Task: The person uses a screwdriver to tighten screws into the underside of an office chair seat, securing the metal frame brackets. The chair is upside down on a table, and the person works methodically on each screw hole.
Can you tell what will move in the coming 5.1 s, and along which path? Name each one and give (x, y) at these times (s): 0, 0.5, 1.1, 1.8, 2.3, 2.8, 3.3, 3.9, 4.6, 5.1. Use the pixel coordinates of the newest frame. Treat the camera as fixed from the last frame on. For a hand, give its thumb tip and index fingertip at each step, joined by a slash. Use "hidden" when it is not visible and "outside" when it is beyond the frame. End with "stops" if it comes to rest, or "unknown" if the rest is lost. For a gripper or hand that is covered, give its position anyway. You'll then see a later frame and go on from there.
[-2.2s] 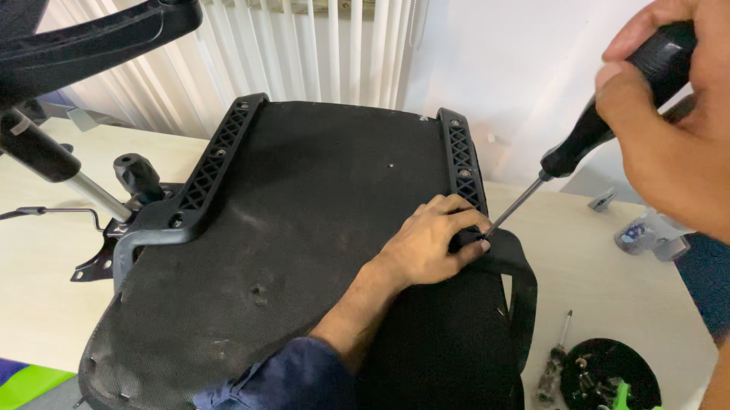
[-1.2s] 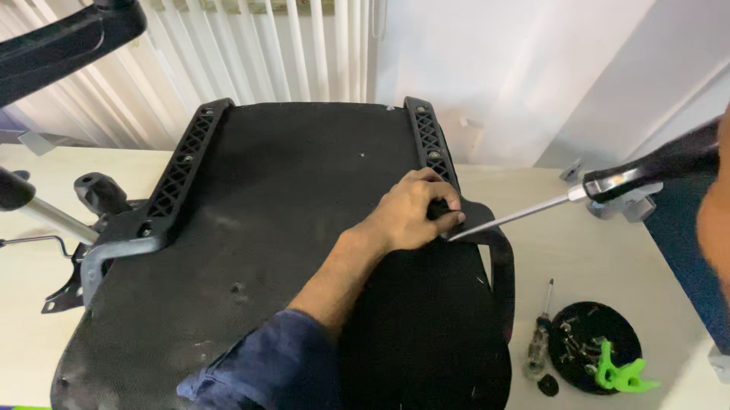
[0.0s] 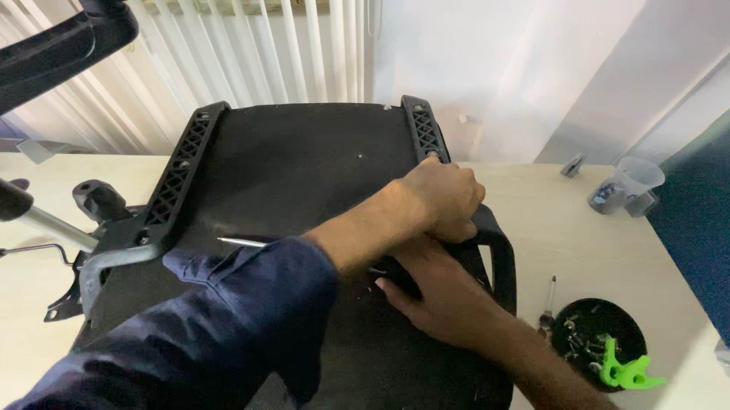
large black-handled screwdriver: (376, 268) (378, 268) (609, 128) (552, 110) (518, 101) (503, 102) stops
left hand: (464, 230)/(461, 205) (454, 225)/(462, 215) (450, 225)/(461, 215) (453, 226)/(459, 217) (454, 227)/(457, 218) (462, 227)/(450, 220) (463, 225)/(450, 222) (446, 223)/(454, 218) (448, 223)/(456, 215) (457, 224)/(452, 215)
right hand: (383, 290)/(378, 245) (412, 290)/(412, 252) (645, 98)/(720, 13) (572, 65)/outside (517, 40)/outside (500, 50)/outside (504, 56)/(542, 7) (511, 64)/(515, 6) (495, 63)/(519, 8) (508, 52)/(533, 12)

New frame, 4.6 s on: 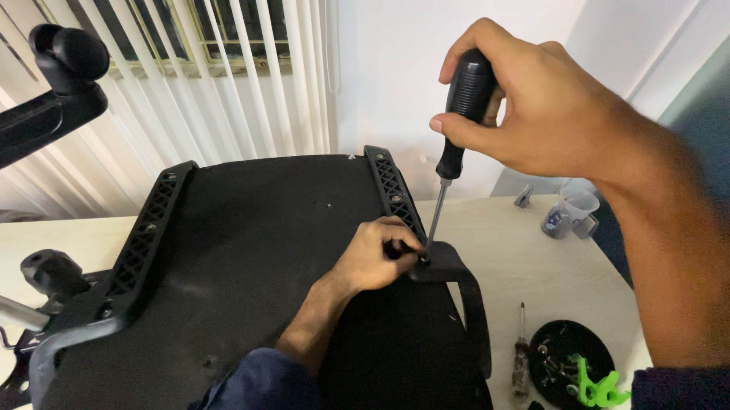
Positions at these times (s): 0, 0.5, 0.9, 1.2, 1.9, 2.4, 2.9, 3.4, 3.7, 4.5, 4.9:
large black-handled screwdriver: (452, 157) (452, 152) (451, 155) (453, 151) (437, 157) (438, 153) (439, 156) (439, 156) (430, 160) (440, 158) (457, 149)
small silver screw: (424, 259) (423, 252) (415, 251) (415, 251) (416, 252) (414, 250) (416, 251) (415, 251) (414, 250) (415, 250) (406, 254)
left hand: (415, 260)/(422, 251) (424, 260)/(418, 251) (420, 261)/(415, 254) (416, 260)/(415, 248) (421, 262)/(412, 254) (422, 261)/(412, 256) (422, 262)/(415, 252) (421, 262)/(414, 255) (421, 262)/(415, 252) (421, 262)/(417, 251) (407, 281)/(414, 242)
right hand: (440, 123)/(454, 77) (450, 112)/(467, 78) (465, 106)/(455, 60) (452, 90)/(452, 64) (450, 104)/(438, 66) (447, 95)/(438, 61) (426, 100)/(432, 86) (448, 101)/(435, 58) (411, 109)/(417, 80) (446, 109)/(441, 65) (457, 92)/(465, 65)

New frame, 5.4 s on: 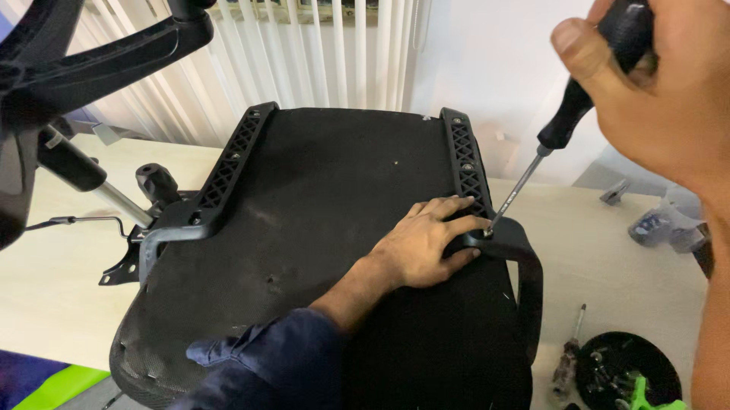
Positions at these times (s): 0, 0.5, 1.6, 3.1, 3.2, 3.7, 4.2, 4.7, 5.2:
large black-handled screwdriver: (562, 123) (551, 125) (542, 134) (542, 138) (542, 138) (540, 136) (543, 147) (539, 137) (539, 134)
left hand: (475, 257)/(489, 223) (473, 261)/(486, 226) (471, 264)/(486, 229) (461, 258)/(479, 227) stops
right hand: (567, 53)/(584, 51) (570, 57)/(575, 39) (556, 69)/(565, 65) (552, 87)/(559, 38) (562, 94)/(559, 46) (550, 78)/(552, 44) (543, 88)/(553, 87) (513, 83)/(538, 77) (546, 76)/(556, 48)

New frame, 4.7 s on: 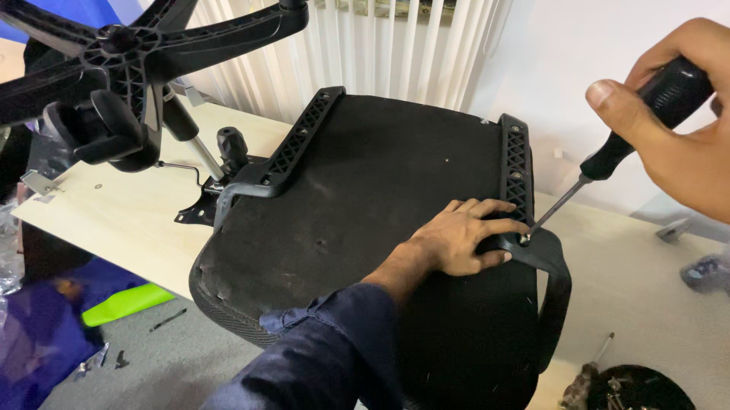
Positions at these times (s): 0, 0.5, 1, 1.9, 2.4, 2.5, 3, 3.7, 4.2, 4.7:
large black-handled screwdriver: (610, 155) (609, 153) (622, 152) (609, 151) (628, 160) (633, 163) (644, 165) (628, 158) (621, 161) (717, 238)
left hand: (503, 260)/(527, 234) (503, 261)/(527, 235) (507, 263)/(529, 238) (504, 260)/(528, 235) (505, 261)/(529, 237) (507, 262)/(531, 238) (523, 252)/(524, 233) (526, 244)/(524, 231) stops
right hand: (594, 98)/(622, 96) (630, 96)/(648, 69) (642, 104)/(666, 86) (615, 102)/(630, 69) (656, 102)/(678, 74) (665, 112)/(684, 80) (661, 105)/(692, 91) (659, 97)/(685, 87) (664, 118)/(692, 84) outside

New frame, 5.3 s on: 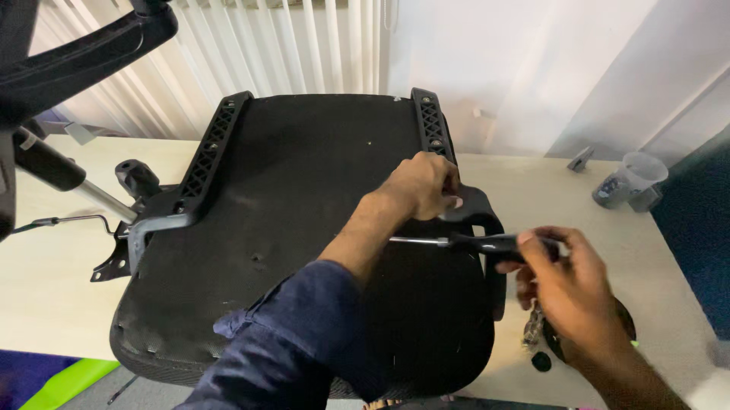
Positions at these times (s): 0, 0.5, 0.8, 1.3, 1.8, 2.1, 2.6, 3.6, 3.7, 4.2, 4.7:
large black-handled screwdriver: (465, 243) (382, 235) (372, 245) (377, 247) (374, 244) (374, 245) (376, 246) (375, 246) (376, 247) (378, 245) (349, 228)
small silver screw: hidden (457, 196) (456, 205) hidden hidden hidden hidden hidden hidden hidden (429, 180)
left hand: (459, 205)/(453, 193) (459, 200)/(453, 190) (453, 206)/(451, 196) (445, 212)/(444, 198) (447, 210)/(457, 191) (445, 206)/(453, 194) (446, 207)/(452, 198) (451, 209)/(443, 196) (465, 205)/(441, 198) (442, 212)/(450, 195) (425, 169)/(409, 169)
right hand: (520, 234)/(523, 238) (392, 261)/(393, 227) (385, 268)/(386, 237) (382, 267)/(386, 224) (381, 268)/(386, 225) (382, 267)/(385, 224) (383, 268)/(383, 228) (383, 268)/(386, 230) (383, 267)/(388, 228) (384, 267)/(386, 225) (388, 248)/(396, 220)

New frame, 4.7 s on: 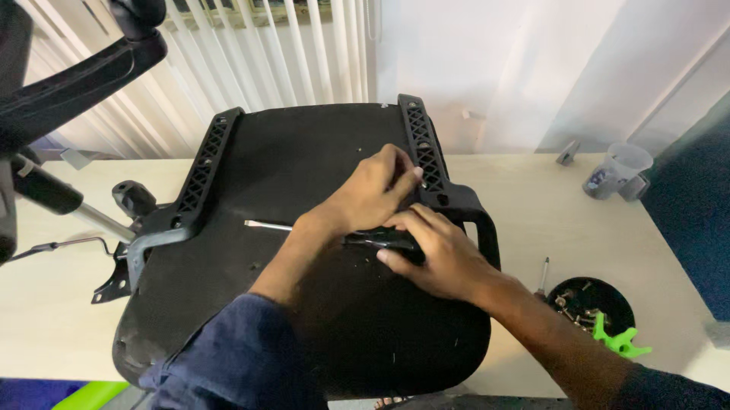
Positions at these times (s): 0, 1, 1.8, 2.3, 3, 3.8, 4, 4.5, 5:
large black-handled screwdriver: (346, 236) (333, 231) (340, 237) (336, 239) (304, 235) (325, 227) (311, 219) (218, 185) (134, 157)
small silver screw: (423, 182) (447, 208) (578, 316) hidden hidden hidden hidden hidden hidden
black chair seat with armrests: (313, 232) (313, 232) (313, 232) (313, 232) (313, 232) (311, 229) (297, 225) (243, 215) (217, 213)
left hand: (418, 172)/(403, 172) (423, 252)/(403, 224) (429, 259)/(409, 228) (427, 263)/(405, 231) (381, 242)/(346, 179) (206, 226)/(149, 215) (202, 227)/(144, 216) (186, 226)/(139, 211) (180, 220)/(158, 215)
right hand: (386, 254)/(393, 225) (445, 218)/(456, 211) (580, 320)/(588, 321) (595, 254)/(608, 253) (367, 236)/(373, 217) (354, 237)/(356, 215) (337, 230)/(338, 206) (244, 185)/(255, 158) (142, 151)/(132, 99)

